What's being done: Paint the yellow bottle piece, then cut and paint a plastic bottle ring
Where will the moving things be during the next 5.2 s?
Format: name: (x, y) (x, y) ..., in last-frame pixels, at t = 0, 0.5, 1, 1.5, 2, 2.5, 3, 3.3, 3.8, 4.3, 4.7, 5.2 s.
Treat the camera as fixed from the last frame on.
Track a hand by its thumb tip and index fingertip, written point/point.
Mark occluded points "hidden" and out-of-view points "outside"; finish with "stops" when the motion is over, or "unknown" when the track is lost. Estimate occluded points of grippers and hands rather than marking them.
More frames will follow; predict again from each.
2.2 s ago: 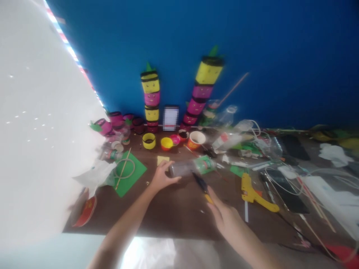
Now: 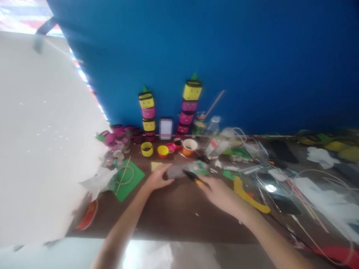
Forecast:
black and yellow utility knife: (194, 178) (193, 177) (198, 178) (194, 182) (192, 182) (192, 185) (191, 186) (190, 186) (193, 185) (197, 186) (206, 183) (205, 184)
right hand: (200, 183)/(194, 174) (199, 184)/(194, 175) (206, 181)/(201, 173) (203, 191)/(197, 180) (200, 194)/(195, 181) (199, 197)/(195, 184) (199, 201)/(195, 187) (198, 199)/(195, 185) (201, 194)/(197, 185) (204, 191)/(201, 183) (212, 186)/(208, 178) (211, 190)/(207, 182)

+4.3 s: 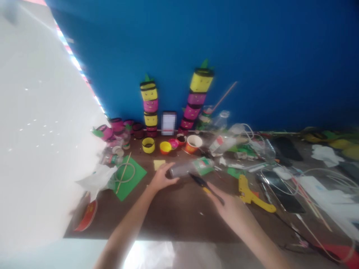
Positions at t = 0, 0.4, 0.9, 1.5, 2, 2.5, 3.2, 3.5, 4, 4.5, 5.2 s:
black and yellow utility knife: (204, 186) (214, 183) (212, 185) (208, 187) (202, 185) (198, 188) (197, 186) (200, 181) (223, 172) (203, 178) (204, 173)
left hand: (178, 179)/(176, 163) (176, 179)/(175, 163) (176, 175)/(173, 161) (176, 173)/(172, 161) (176, 175)/(173, 161) (177, 177)/(173, 163) (175, 173)/(171, 161) (178, 180)/(175, 162) (174, 175)/(170, 160) stops
right hand: (211, 192)/(207, 183) (221, 188)/(216, 178) (219, 191)/(215, 182) (217, 194)/(212, 184) (211, 196)/(206, 182) (207, 202)/(203, 187) (206, 198)/(202, 185) (209, 189)/(204, 179) (229, 181)/(222, 170) (213, 184)/(207, 175) (210, 177)/(204, 170)

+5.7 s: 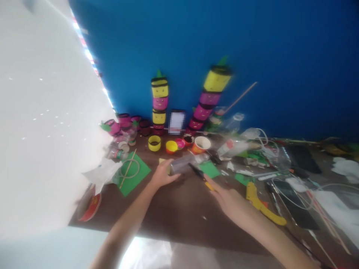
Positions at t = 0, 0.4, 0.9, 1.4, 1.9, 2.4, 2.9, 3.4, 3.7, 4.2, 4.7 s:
black and yellow utility knife: (204, 179) (197, 176) (197, 178) (196, 179) (200, 180) (208, 183) (207, 186) (206, 186) (207, 186) (211, 187) (212, 191)
right hand: (214, 190)/(206, 175) (210, 196)/(202, 180) (205, 193)/(199, 179) (205, 192)/(199, 179) (213, 189)/(204, 179) (219, 191)/(211, 181) (217, 195)/(209, 184) (216, 197)/(209, 184) (217, 197)/(209, 185) (219, 199)/(214, 186) (214, 198)/(219, 210)

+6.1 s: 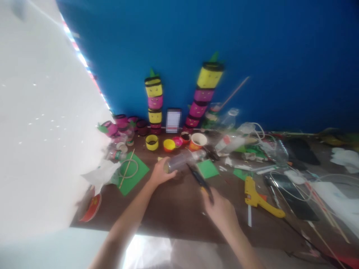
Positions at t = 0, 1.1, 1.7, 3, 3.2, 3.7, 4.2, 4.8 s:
black and yellow utility knife: (201, 182) (198, 182) (194, 181) (196, 178) (195, 178) (200, 179) (197, 180) (193, 175)
right hand: (204, 192)/(206, 190) (203, 190)/(200, 178) (200, 191)/(199, 179) (201, 188)/(200, 176) (202, 190)/(201, 177) (207, 189)/(202, 180) (204, 191)/(201, 178) (199, 184)/(197, 172)

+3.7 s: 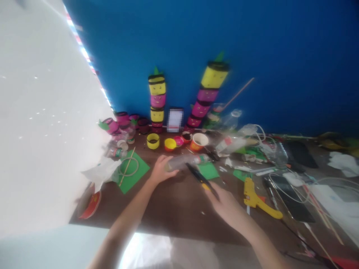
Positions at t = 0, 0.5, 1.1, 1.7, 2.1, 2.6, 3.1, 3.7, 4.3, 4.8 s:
black and yellow utility knife: (201, 179) (198, 179) (194, 175) (198, 176) (196, 179) (194, 176) (191, 175) (198, 178) (189, 175) (186, 171)
right hand: (208, 189)/(203, 180) (204, 191)/(202, 178) (200, 184)/(198, 172) (203, 183)/(200, 171) (201, 187)/(200, 176) (200, 185)/(199, 175) (197, 188)/(195, 174) (204, 190)/(202, 176) (195, 188)/(193, 174) (192, 188)/(188, 171)

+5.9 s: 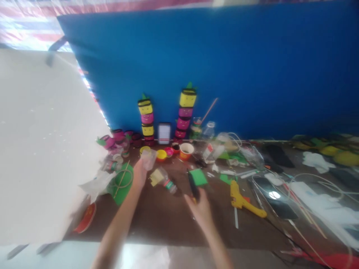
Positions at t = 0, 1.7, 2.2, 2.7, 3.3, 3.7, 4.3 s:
black and yellow utility knife: (193, 185) hidden (246, 149) (236, 188) hidden hidden hidden

